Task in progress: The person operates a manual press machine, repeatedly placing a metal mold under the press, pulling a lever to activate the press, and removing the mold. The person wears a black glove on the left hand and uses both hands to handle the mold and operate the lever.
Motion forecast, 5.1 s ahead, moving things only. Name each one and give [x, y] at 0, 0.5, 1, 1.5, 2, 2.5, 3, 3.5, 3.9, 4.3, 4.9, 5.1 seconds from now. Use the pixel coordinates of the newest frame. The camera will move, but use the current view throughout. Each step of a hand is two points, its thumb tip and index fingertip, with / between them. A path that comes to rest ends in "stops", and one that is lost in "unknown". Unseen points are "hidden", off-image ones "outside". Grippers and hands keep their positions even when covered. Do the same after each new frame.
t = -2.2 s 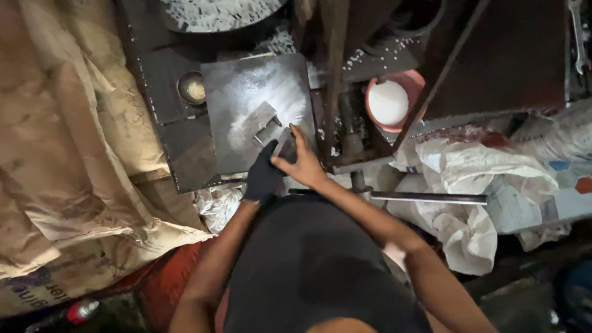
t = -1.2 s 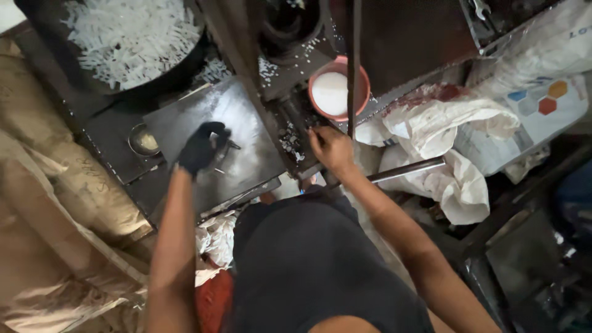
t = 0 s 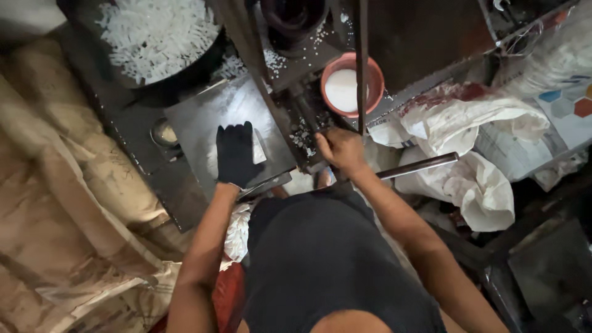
steel mold block with guide pins: [250, 150] [256, 144] [259, 151] [223, 155] [223, 154] [227, 156] [226, 152] [221, 155] stops
flat steel mold plate: hidden hidden hidden hidden hidden hidden hidden hidden hidden hidden [253, 143] [244, 160]
left hand: [267, 168]/[248, 125] [268, 161]/[252, 132] [267, 163]/[260, 131] [208, 146]/[200, 135] [200, 138]/[200, 135] [208, 145]/[208, 141] [204, 164]/[196, 154] [235, 168]/[201, 161] [236, 173]/[225, 174] [277, 109]/[264, 96] [258, 153]/[247, 146] [241, 183]/[229, 174]
right hand: [317, 138]/[328, 144] [319, 134]/[330, 142] [318, 137]/[323, 133] [269, 181]/[269, 174] [238, 154]/[239, 158] [253, 161]/[252, 165] [259, 145]/[256, 149] [222, 148]/[200, 145] [234, 168]/[225, 162] [321, 129]/[324, 128] [289, 165]/[287, 162] [249, 169]/[253, 140]

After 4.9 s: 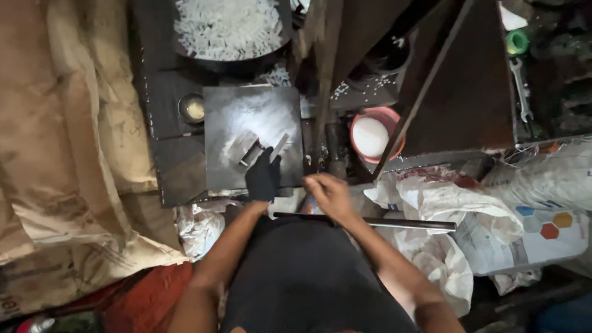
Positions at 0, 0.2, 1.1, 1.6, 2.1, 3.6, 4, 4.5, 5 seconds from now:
steel mold block with guide pins: [242, 148] [242, 148] [274, 132] [316, 102] hidden hidden hidden [326, 109] [326, 109]
flat steel mold plate: [278, 148] [265, 160] [281, 137] [318, 108] hidden hidden hidden hidden hidden
left hand: [279, 159]/[272, 149] [253, 181]/[245, 168] [277, 149]/[263, 126] [318, 115]/[302, 92] [334, 111]/[324, 89] [265, 219]/[265, 214] [275, 233]/[275, 225] [328, 147]/[329, 148] [329, 147]/[330, 156]
right hand: [309, 181]/[308, 177] [267, 170]/[281, 146] [351, 164]/[354, 160] [359, 158]/[363, 154] [360, 159]/[362, 158] [453, 201]/[436, 202] [452, 186]/[431, 197] outside outside

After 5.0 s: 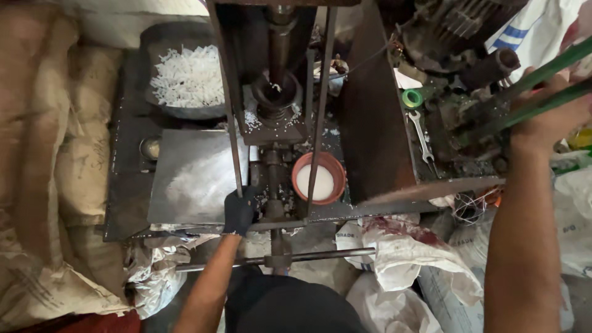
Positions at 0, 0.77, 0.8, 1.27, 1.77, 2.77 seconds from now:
green press lever: [546, 93] [531, 105] [530, 106] [527, 111] [531, 107] [499, 104]
left hand: [254, 187]/[256, 197] [251, 189]/[257, 195] [251, 189]/[257, 195] [251, 190]/[257, 193] [252, 190]/[256, 194] [209, 275]/[202, 267]

